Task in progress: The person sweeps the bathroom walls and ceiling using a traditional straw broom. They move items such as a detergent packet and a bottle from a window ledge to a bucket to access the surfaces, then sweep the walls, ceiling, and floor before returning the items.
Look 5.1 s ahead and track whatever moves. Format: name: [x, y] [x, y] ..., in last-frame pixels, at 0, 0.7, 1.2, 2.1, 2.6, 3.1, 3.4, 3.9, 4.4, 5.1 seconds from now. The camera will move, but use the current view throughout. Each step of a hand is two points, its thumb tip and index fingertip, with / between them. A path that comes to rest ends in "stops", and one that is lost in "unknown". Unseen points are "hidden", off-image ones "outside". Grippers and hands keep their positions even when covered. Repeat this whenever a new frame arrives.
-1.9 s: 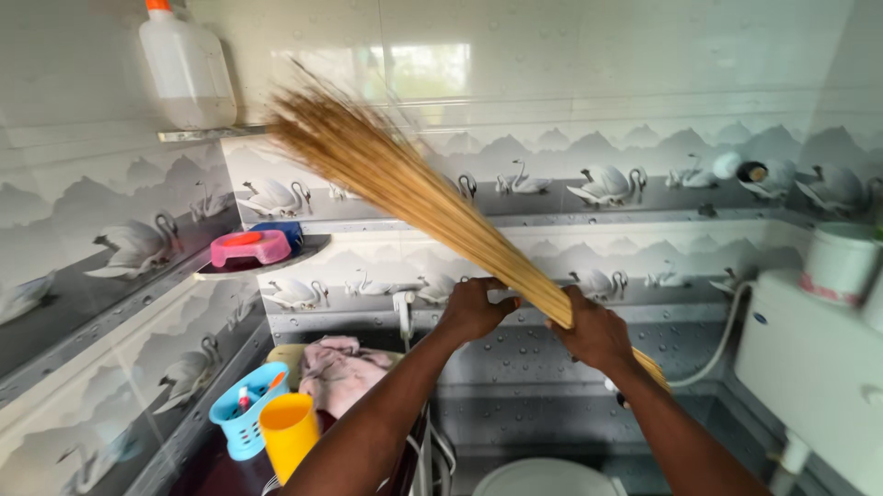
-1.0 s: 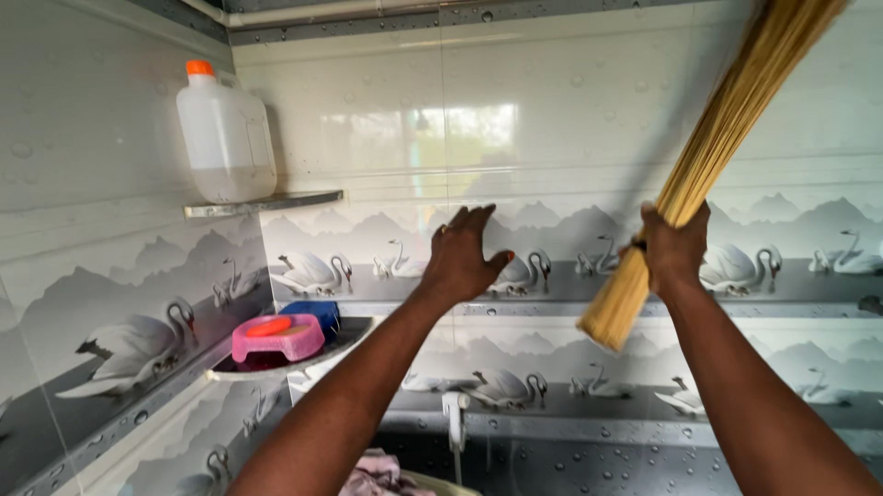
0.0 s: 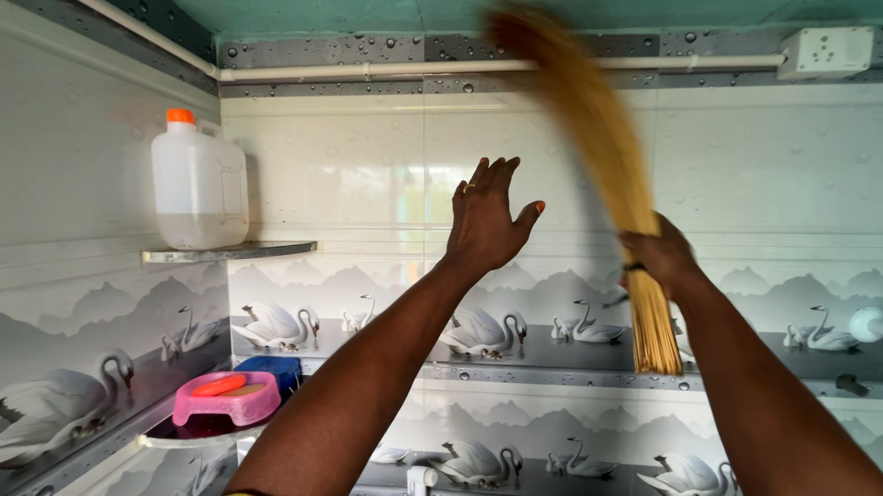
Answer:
straw broom: [618, 172] [438, 153] [490, 194] [363, 228] [697, 205] [710, 232] [597, 372] outside [754, 242] [589, 218]
left hand: [538, 206]/[510, 160] [437, 186]/[410, 138] [451, 203]/[426, 161] [467, 195]/[444, 153] [557, 203]/[532, 157] [696, 214]/[663, 161] [782, 214]/[746, 157] [879, 205]/[837, 141] [844, 226]/[807, 161] [539, 320]/[509, 266]
right hand: [621, 232]/[636, 216] [411, 208]/[417, 207] [477, 252]/[489, 241] [422, 319]/[431, 270] [687, 280]/[726, 276] [675, 312]/[691, 307] [694, 352]/[652, 326] outside [747, 310]/[756, 292] [614, 296]/[629, 258]

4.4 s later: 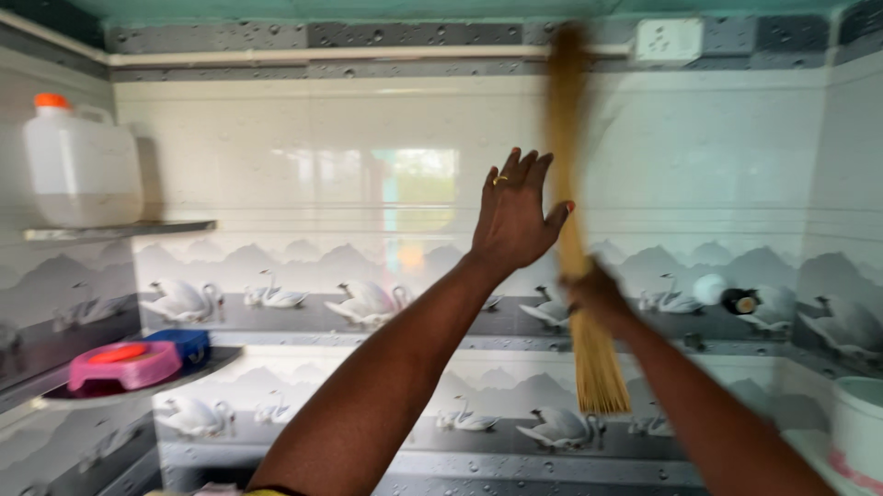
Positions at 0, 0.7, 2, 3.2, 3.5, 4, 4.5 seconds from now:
straw broom: [570, 220] [428, 203] [500, 282] [567, 412] outside [696, 342] outside
left hand: [566, 206]/[543, 154] [345, 289]/[322, 244] [391, 361]/[374, 314] [489, 439]/[468, 385] [547, 446]/[525, 393] [644, 448]/[616, 392] [632, 481]/[602, 423]
right hand: [561, 278]/[575, 263] [449, 270]/[465, 236] [557, 349]/[554, 301] [631, 492]/[625, 444] outside [727, 423]/[739, 388] outside

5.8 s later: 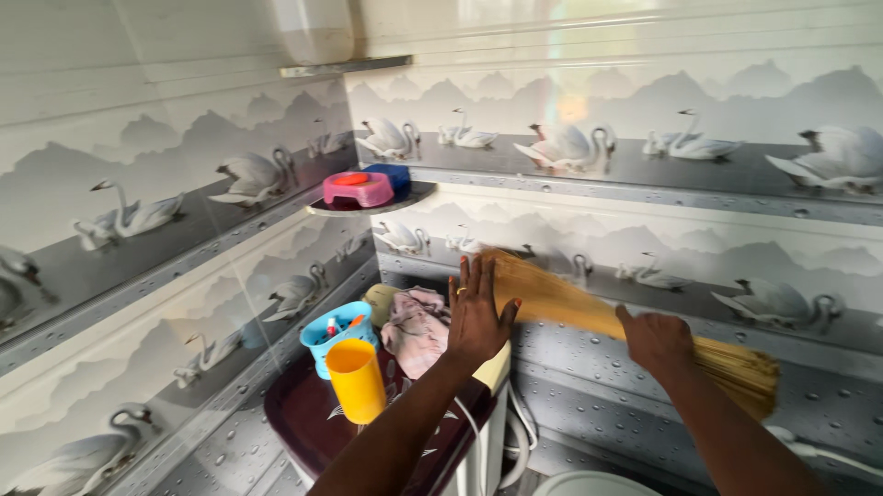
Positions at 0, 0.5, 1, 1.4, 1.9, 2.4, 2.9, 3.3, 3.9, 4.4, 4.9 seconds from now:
straw broom: [600, 317] [624, 180] [644, 214] [646, 290] outside outside outside hidden outside outside outside
left hand: [515, 302]/[488, 258] [481, 277]/[453, 239] [485, 272]/[457, 233] [598, 262]/[568, 214] [849, 208]/[815, 126] outside outside unknown
right hand: [645, 339]/[625, 304] [635, 267]/[660, 228] [686, 291]/[696, 245] [718, 300]/[678, 263] outside outside outside outside outside outside outside

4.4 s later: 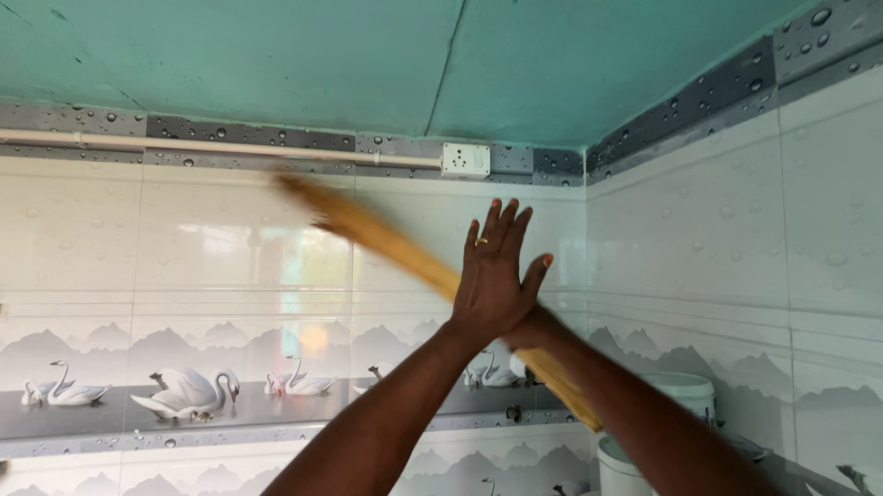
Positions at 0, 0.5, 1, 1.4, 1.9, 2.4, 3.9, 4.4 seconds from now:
straw broom: [439, 278] [612, 271] [387, 278] [541, 230] [550, 278] [414, 302] [401, 487] [582, 385]
left hand: [545, 257]/[523, 209] [499, 265]/[481, 218] [472, 257]/[453, 212] [486, 267]/[471, 218] [486, 284]/[472, 237] [471, 307]/[458, 262] [450, 419]/[437, 370] [499, 477]/[480, 422]
right hand: [465, 317]/[467, 293] [598, 296]/[609, 298] [410, 322]/[417, 306] [549, 272]/[564, 236] [530, 312]/[536, 323] [465, 388]/[476, 348] outside [577, 464]/[597, 434]

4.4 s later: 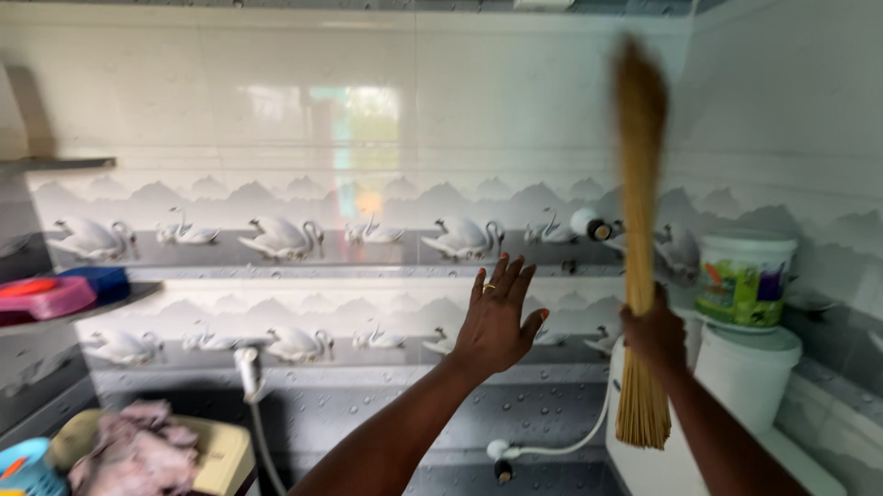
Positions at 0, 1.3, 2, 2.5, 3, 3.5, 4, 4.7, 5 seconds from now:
straw broom: [639, 241] outside [457, 488] outside outside outside outside hidden hidden
left hand: [542, 312]/[528, 265] [488, 401]/[470, 364] [322, 468]/[310, 432] [282, 477]/[272, 443] outside/[341, 456] outside outside unknown
right hand: [619, 311]/[645, 288] outside outside outside outside outside outside unknown

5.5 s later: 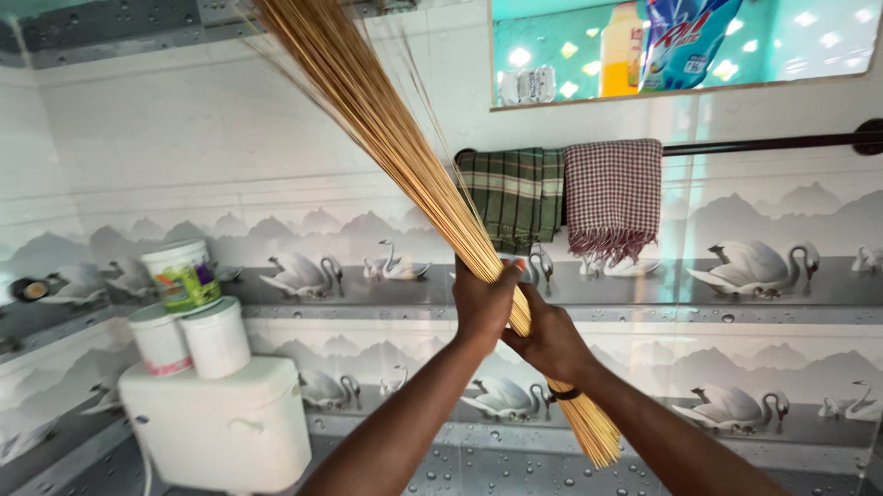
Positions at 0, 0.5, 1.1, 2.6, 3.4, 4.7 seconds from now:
straw broom: [444, 207] [555, 102] [651, 11] [637, 18] [529, 53] [38, 451]
small white printed packet: [526, 85] [526, 85] hidden hidden [568, 74] [95, 485]
left hand: [518, 265]/[488, 250] [560, 153]/[541, 126] [584, 49]/[609, 6] [578, 66]/[588, 27] [479, 90]/[492, 53] outside
right hand: [502, 337]/[518, 285] [622, 154]/[624, 121] [590, 85]/[593, 46] [573, 84]/[579, 55] [542, 115]/[534, 90] outside

